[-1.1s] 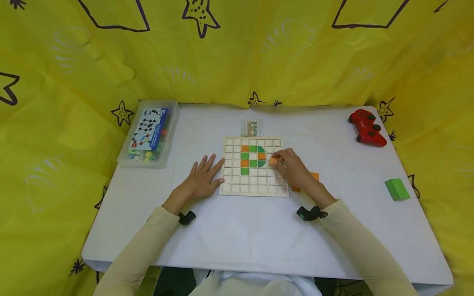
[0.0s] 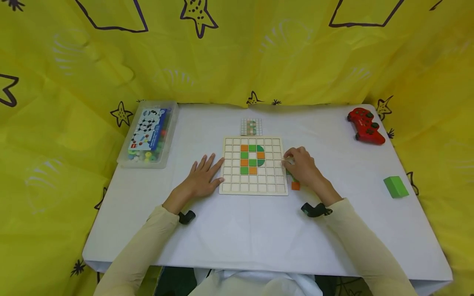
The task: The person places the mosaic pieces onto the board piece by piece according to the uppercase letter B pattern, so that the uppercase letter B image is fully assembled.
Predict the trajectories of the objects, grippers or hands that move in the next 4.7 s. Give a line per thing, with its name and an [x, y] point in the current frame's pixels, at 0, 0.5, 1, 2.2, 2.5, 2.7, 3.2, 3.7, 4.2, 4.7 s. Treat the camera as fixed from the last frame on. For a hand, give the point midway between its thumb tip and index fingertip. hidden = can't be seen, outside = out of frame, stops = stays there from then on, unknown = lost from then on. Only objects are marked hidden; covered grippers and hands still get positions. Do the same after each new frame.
dark green quarter-circle tile: [290, 162] [292, 160] [292, 155] [262, 170] stops
orange square tile: [314, 175] [314, 175] [314, 175] [314, 175] [314, 175] [314, 175] [313, 174] [313, 172] [310, 169] [297, 162]
right hand: [286, 161] [296, 158] [293, 157] [262, 174] [263, 174] [269, 173] [309, 168] [319, 172] [314, 170] [300, 162]

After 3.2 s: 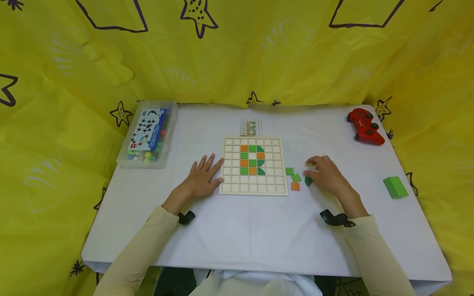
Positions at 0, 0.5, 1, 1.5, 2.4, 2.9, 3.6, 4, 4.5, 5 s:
orange square tile: [313, 174] [313, 173] [310, 170] [297, 163] [246, 179] stops
light green square tile: [290, 171] [290, 171] [290, 171] [290, 171] [290, 171] [290, 171] [290, 170] [289, 167] [283, 166] [265, 178]
right hand: [309, 168] [318, 172] [314, 170] [299, 163] [249, 181] [247, 184] [293, 170] [292, 168] [286, 168] [267, 180]

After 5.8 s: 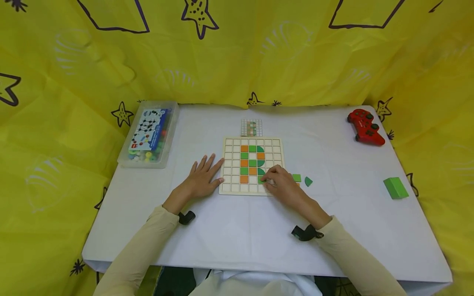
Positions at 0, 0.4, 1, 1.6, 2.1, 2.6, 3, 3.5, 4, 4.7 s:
light green square tile: [296, 178] [296, 178] [296, 178] [297, 177] [295, 174] [292, 169] [259, 180] [244, 188] stops
right hand: [267, 183] [287, 178] [307, 177] [303, 177] [299, 175] [296, 169] [263, 180] [247, 192] [248, 192] [295, 187]

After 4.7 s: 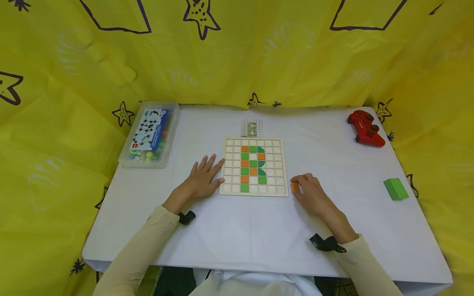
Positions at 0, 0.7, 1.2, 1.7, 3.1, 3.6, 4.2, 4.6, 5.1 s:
orange square tile: [295, 187] [293, 182] [280, 175] [256, 186] stops
dark green quarter-circle tile: [309, 180] [309, 180] [309, 180] [309, 180] [306, 178] [300, 178] [273, 186] [263, 188] [262, 188]
right hand: [296, 187] [298, 182] [284, 175] [260, 187] [310, 180] [301, 180] [274, 187] [266, 190] [268, 191]

